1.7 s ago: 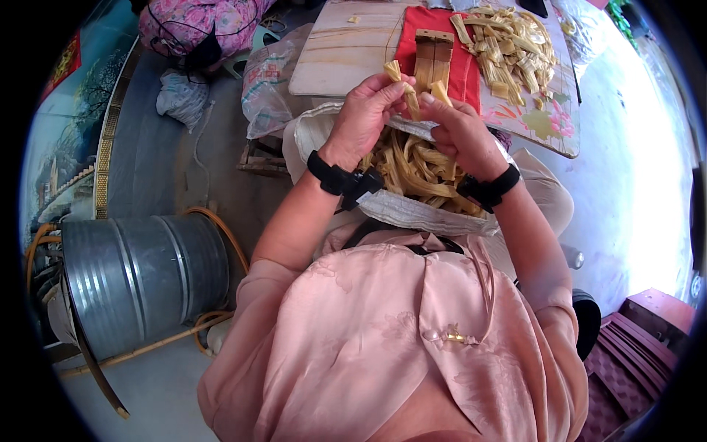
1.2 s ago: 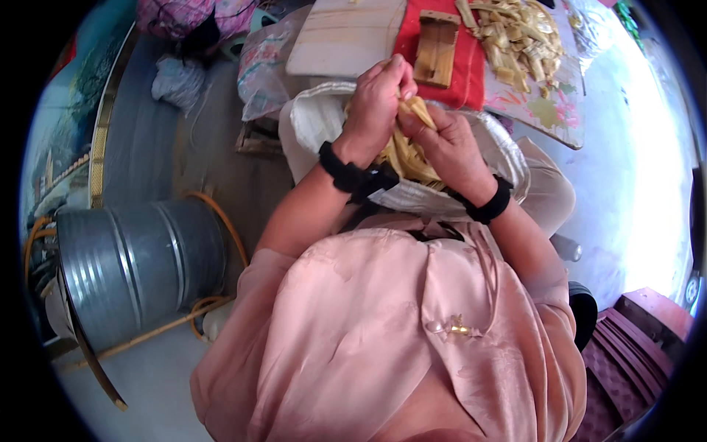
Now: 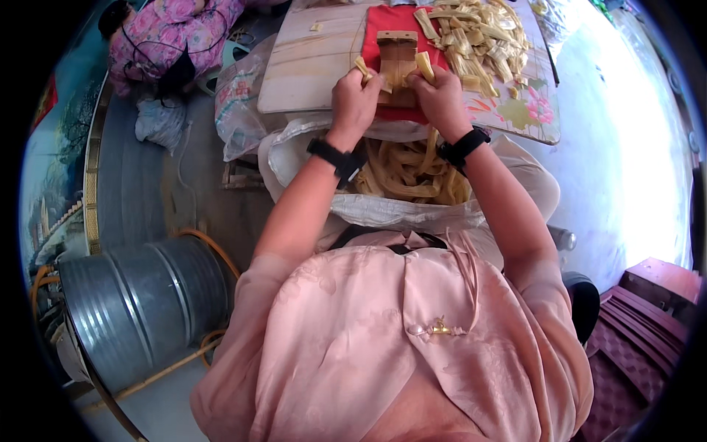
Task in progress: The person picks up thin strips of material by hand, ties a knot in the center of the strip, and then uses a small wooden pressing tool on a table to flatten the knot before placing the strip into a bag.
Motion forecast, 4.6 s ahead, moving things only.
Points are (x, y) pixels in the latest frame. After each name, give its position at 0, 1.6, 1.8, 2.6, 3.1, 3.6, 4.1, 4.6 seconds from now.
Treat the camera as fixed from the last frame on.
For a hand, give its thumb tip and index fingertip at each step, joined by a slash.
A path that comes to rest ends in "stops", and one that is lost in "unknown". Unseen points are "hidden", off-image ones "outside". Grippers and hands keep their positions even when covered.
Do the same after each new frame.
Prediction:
long yellow tofu skin strip: (423, 69) (530, 158) (421, 143) (450, 143) (574, 164) (475, 174) (412, 173) (411, 155)
left hand: (379, 74)/(372, 80) (411, 156)/(407, 164) (410, 158)/(406, 156) (378, 229)/(364, 204) (446, 194)/(441, 179) (336, 135)/(321, 130) (390, 187)/(397, 180) (392, 239)/(395, 234)
right hand: (412, 74)/(411, 75) (680, 153)/(673, 119) (403, 171)/(402, 129) (504, 117)/(487, 116) unknown

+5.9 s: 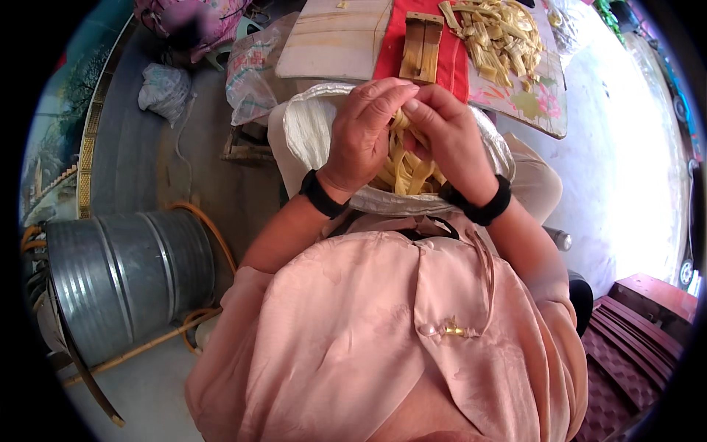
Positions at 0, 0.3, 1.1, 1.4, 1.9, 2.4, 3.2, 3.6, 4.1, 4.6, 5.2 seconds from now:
long yellow tofu skin strip: (400, 119) (396, 105) (415, 91) (408, 108) (399, 88) (418, 58) (377, 130) (400, 119) (385, 115) (399, 96) (402, 122)
left hand: (386, 108)/(409, 86) (390, 114)/(400, 101) (389, 93)/(389, 87) (391, 109)/(402, 83) (394, 82)/(392, 78) (401, 52)/(403, 57) (392, 114)/(412, 124) (405, 139)/(415, 140) (384, 118)/(397, 111) (393, 106)/(391, 104) (389, 118)/(388, 95)
right hand: (406, 106)/(409, 112) (406, 122)/(416, 114) (462, 77)/(451, 95) (429, 104)/(431, 111) (409, 98)/(410, 109) (435, 58)/(438, 71) (392, 137)/(389, 121) (400, 106)/(403, 111) (402, 123)/(402, 121) (414, 105)/(399, 108) (423, 121)/(420, 130)

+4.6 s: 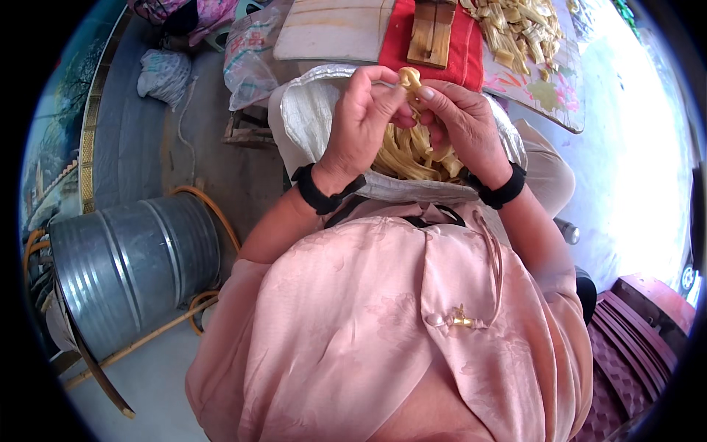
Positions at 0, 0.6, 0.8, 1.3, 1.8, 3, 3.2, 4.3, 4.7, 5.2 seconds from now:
long yellow tofu skin strip: (410, 81) (413, 109) (413, 129) (414, 80) (431, 33) (416, 92) (407, 105) (418, 87) (414, 122) (427, 56)
left hand: (403, 92)/(401, 89) (398, 104)/(398, 80) (394, 136)/(408, 123) (401, 81)/(404, 73) (414, 31)/(413, 32) (400, 114)/(411, 107) (394, 103)/(411, 87) (386, 81)/(384, 72) (393, 117)/(418, 100) (405, 53)/(410, 52)
right hand: (427, 91)/(410, 93) (436, 109)/(432, 118) (416, 140)/(420, 146) (431, 90)/(432, 96) (450, 36)/(452, 46) (415, 95)/(414, 101) (420, 91)/(416, 104) (461, 77)/(448, 92) (418, 126)/(419, 139) (446, 63)/(445, 74)

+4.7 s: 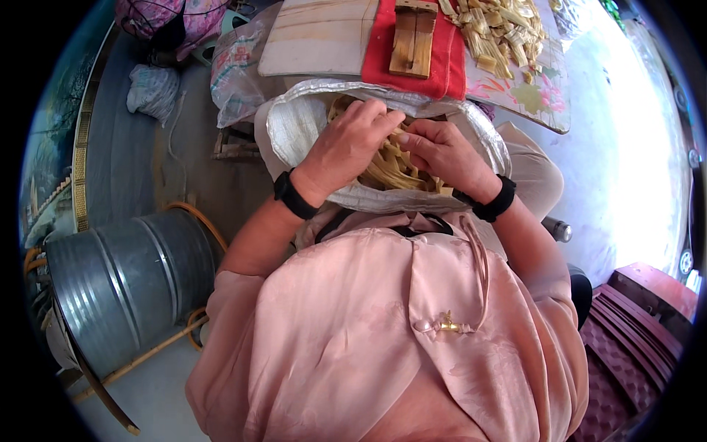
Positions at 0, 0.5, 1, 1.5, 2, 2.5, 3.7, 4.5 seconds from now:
long yellow tofu skin strip: (398, 135) (408, 67) (418, 57) (365, 143) (391, 117) (399, 113) (391, 107) (398, 121)
left hand: (377, 130)/(401, 112) (386, 66)/(392, 64) (391, 53)/(386, 54) (382, 113)/(407, 125) (378, 114)/(389, 102) (390, 116)/(401, 109) (368, 91)/(368, 89) (386, 114)/(382, 106)
right hand: (402, 138)/(404, 151) (427, 73)/(427, 84) (433, 53)/(435, 60) (383, 149)/(380, 136) (403, 106)/(399, 113) (413, 122)/(414, 111) (419, 126)/(418, 131) (410, 132)/(413, 137)

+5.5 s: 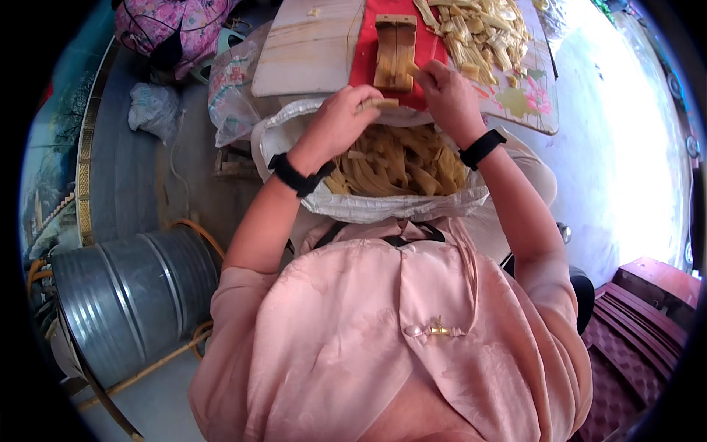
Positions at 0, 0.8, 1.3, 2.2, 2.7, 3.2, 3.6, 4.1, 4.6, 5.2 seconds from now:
long yellow tofu skin strip: (413, 71) (383, 127) (379, 125) (394, 115) (377, 137) (396, 69) (408, 69) (352, 170) (373, 135) (372, 131)
left hand: (375, 109)/(376, 98) (366, 137)/(381, 122) (376, 124)/(384, 119) (367, 125)/(364, 114) (363, 131)/(362, 123) (377, 65)/(380, 67) (378, 67)/(370, 63) (373, 129)/(395, 136) (364, 139)/(370, 120) (374, 134)/(374, 123)
right hand: (416, 77)/(423, 82) (385, 123)/(387, 133) (392, 133)/(391, 121) (431, 105)/(429, 115) (384, 147)/(389, 152) (414, 69)/(417, 80) (417, 66)/(421, 68) (364, 181)/(357, 170) (384, 123)/(384, 132) (385, 146)/(386, 134)

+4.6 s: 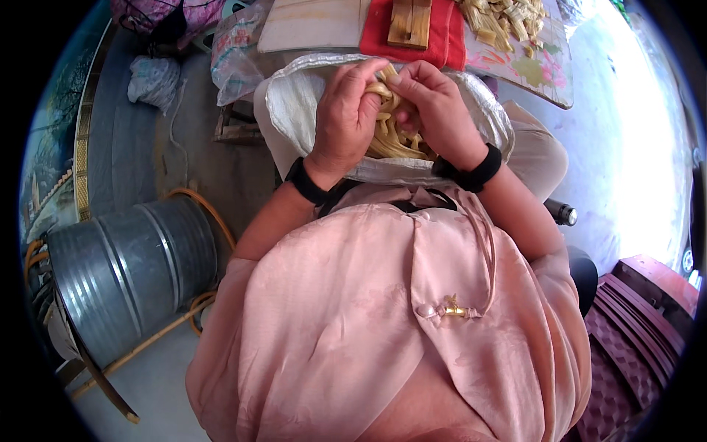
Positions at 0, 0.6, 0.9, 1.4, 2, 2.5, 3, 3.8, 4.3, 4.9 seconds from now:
long yellow tofu skin strip: (384, 88) (384, 82) (389, 77) (402, 64) (387, 67) (410, 21) (405, 48) (422, 40) (368, 126) (391, 83)
knotted tofu skin piece: hidden hidden hidden hidden hidden hidden hidden (393, 40) (372, 74) hidden
left hand: (375, 92)/(382, 72) (386, 86)/(387, 75) (377, 81)/(382, 71) (371, 72)/(369, 58) (368, 59)/(379, 47) (392, 18)/(391, 21) (384, 47)/(374, 51) (389, 44)/(380, 39) (389, 95)/(405, 98) (371, 93)/(382, 79)
right hand: (397, 76)/(396, 86) (399, 95)/(400, 85) (406, 75)/(406, 83) (441, 50)/(437, 64) (396, 78)/(396, 88) (426, 21)/(431, 37) (416, 52)/(427, 58) (431, 34)/(437, 43) (383, 130)/(376, 117) (395, 75)/(399, 81)

